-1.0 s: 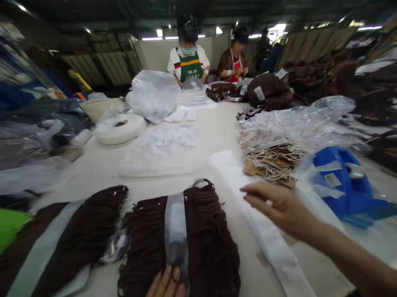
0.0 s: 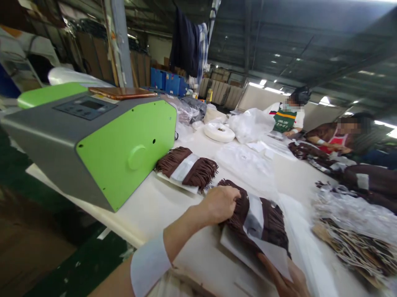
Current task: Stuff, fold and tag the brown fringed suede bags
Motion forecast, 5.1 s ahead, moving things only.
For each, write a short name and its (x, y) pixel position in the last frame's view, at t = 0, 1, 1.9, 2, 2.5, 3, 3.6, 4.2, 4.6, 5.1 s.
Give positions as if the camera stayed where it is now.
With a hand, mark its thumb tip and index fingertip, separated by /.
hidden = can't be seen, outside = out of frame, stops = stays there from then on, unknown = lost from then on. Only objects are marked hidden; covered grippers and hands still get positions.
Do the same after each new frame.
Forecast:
translucent white wrapping strip: (256, 224) (256, 234) (255, 228) (256, 228) (255, 239) (256, 238) (257, 238) (254, 237) (257, 238) (257, 240)
left hand: (231, 208)/(238, 207) (230, 239)/(225, 245) (244, 252)/(251, 252) (244, 252)/(250, 252) (250, 256)/(255, 252) (248, 257)/(261, 257) (254, 258)/(261, 256) (254, 256)/(261, 253) (252, 257)/(260, 254) (250, 250)/(254, 250)
right hand: (266, 258)/(258, 254) (269, 268)/(258, 253) (279, 242)/(273, 231) (288, 241)/(284, 235) (263, 295)/(251, 280) (254, 288)/(239, 285) (253, 293)/outside (259, 285)/(248, 271) outside/(274, 295) (269, 267)/(260, 267)

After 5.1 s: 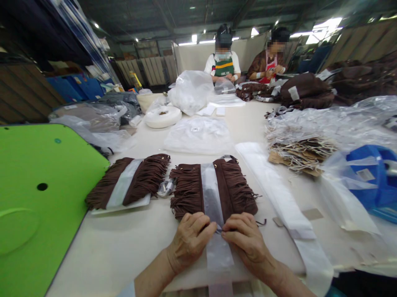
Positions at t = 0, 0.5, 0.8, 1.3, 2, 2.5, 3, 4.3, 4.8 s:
translucent white wrapping strip: (214, 214) (215, 214) (213, 212) (215, 217) (212, 211) (210, 192) (211, 187) hidden hidden
left hand: (210, 230)/(216, 225) (217, 228)/(219, 228) (223, 233)/(221, 232) (219, 237)/(221, 236) (215, 243)/(221, 235) (209, 229)/(212, 213) (216, 226)/(220, 214) unknown
right hand: (229, 235)/(223, 239) (227, 239)/(222, 238) (236, 253)/(225, 247) (229, 286)/(220, 284) (232, 244)/(221, 244) (213, 201)/(215, 208) (213, 196)/(217, 205) unknown

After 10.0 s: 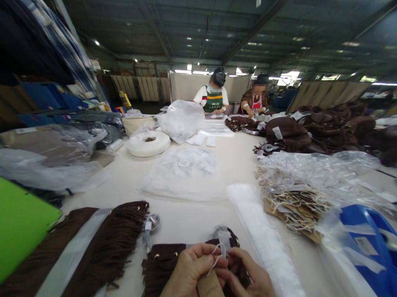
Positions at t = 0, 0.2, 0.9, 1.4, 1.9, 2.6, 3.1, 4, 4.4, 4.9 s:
brown fringed suede bag: (171, 268) (171, 268) (171, 268) (171, 268) (171, 268) (171, 268) (172, 265) (165, 266) (165, 264) (162, 259)
kraft hang tag with string: (210, 285) (200, 287) (213, 262) (207, 257) (201, 240) (176, 238) (174, 224) hidden hidden hidden
left hand: (219, 255)/(216, 253) (216, 257)/(215, 258) (224, 296)/(214, 214) outside/(225, 248) (207, 232)/(202, 195) (177, 221)/(177, 225) (150, 236)/(151, 231) (148, 242)/(149, 247) (147, 238)/(150, 249) (150, 234)/(148, 246)

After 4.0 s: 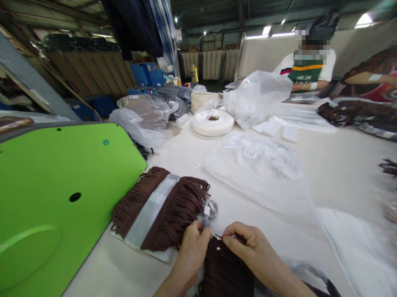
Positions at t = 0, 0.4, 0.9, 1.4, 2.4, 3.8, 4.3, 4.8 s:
brown fringed suede bag: (234, 276) (233, 271) (234, 267) (230, 255) (214, 258) (217, 266) stops
left hand: (210, 227)/(210, 233) (209, 223)/(209, 234) (215, 223)/(209, 233) (215, 222)/(214, 230) (215, 221)/(212, 234) (206, 240)/(212, 241) (206, 240)/(211, 244) (199, 241)/(206, 246)
right hand: (224, 238)/(224, 248) (225, 238)/(226, 248) (229, 235)/(228, 245) (224, 227)/(224, 237) (217, 234)/(219, 247) (214, 235)/(218, 242) (214, 234)/(217, 241) (217, 236)/(217, 238)

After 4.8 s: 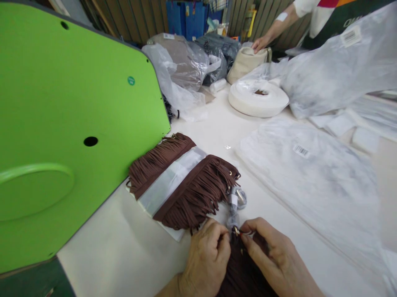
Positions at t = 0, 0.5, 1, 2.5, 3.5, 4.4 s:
brown fringed suede bag: (244, 279) (245, 279) (245, 278) (242, 282) (240, 282) (235, 282)
left hand: (220, 233)/(227, 242) (226, 231)/(233, 240) (216, 233)/(223, 242) (215, 234)/(224, 242) (221, 233)/(228, 240) (209, 239)/(215, 250)
right hand: (243, 236)/(240, 236) (239, 234)/(234, 236) (246, 236)/(240, 230) (242, 238)/(236, 233) (241, 239)/(232, 230) (237, 240)/(224, 223)

